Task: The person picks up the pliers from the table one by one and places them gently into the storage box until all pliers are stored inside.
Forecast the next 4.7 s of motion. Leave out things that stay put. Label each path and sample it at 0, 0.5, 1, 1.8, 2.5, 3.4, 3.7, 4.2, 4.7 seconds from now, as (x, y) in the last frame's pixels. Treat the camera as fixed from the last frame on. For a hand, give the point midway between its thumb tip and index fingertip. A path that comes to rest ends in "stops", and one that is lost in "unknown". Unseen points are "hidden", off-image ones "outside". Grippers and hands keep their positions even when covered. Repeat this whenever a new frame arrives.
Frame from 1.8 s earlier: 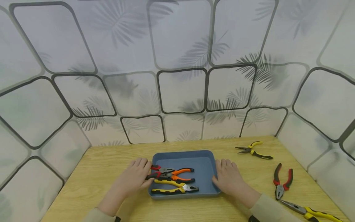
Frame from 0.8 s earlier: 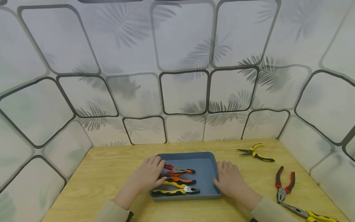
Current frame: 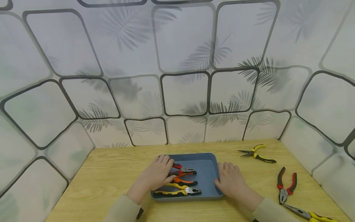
left hand: (175, 170) (176, 168) (177, 168) (179, 165) (176, 164) (168, 161) (165, 161) (159, 162) (152, 165)

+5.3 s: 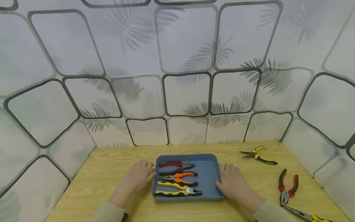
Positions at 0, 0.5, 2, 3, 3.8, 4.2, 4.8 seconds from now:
right hand: (219, 175) (219, 175) (219, 175) (219, 175) (218, 174) (218, 172) (221, 168)

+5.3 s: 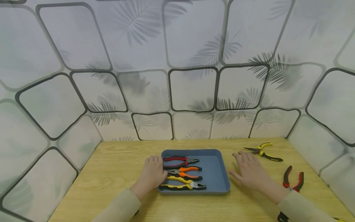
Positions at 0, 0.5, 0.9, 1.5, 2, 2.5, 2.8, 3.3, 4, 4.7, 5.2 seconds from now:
right hand: (231, 162) (237, 160) (241, 158) (245, 157) (249, 156) (253, 156) (253, 155) (254, 153) (260, 152) stops

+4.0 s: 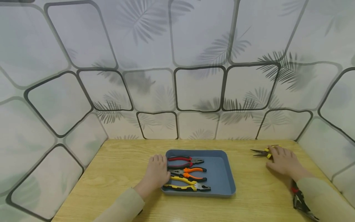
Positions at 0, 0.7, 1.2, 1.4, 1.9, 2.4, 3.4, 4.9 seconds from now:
small yellow and black needle-nose pliers: (268, 154) (269, 153) (269, 154) (269, 154) (269, 155) (269, 154) (271, 153) (252, 150)
right hand: (268, 154) (269, 153) (270, 155) (270, 155) (269, 156) (269, 155) (271, 152) (250, 150)

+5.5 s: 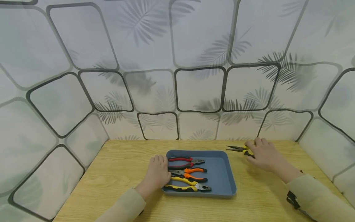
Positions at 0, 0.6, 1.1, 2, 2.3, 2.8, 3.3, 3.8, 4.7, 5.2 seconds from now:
small yellow and black needle-nose pliers: (246, 150) (240, 151) (235, 151) (227, 154) (223, 155) (217, 157) (212, 160) (209, 161) (207, 161) (206, 162)
right hand: (245, 151) (239, 151) (234, 151) (227, 155) (224, 156) (218, 158) (214, 160) (211, 161) (209, 163) (208, 164)

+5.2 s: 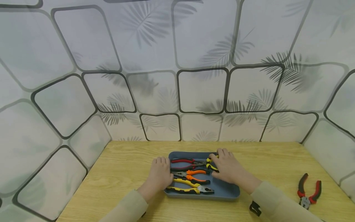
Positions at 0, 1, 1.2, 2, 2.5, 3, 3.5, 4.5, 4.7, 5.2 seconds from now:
right hand: (210, 165) (208, 163) (209, 163) (211, 163) (216, 163) (221, 163) (226, 163) (234, 163) (236, 164) (239, 166)

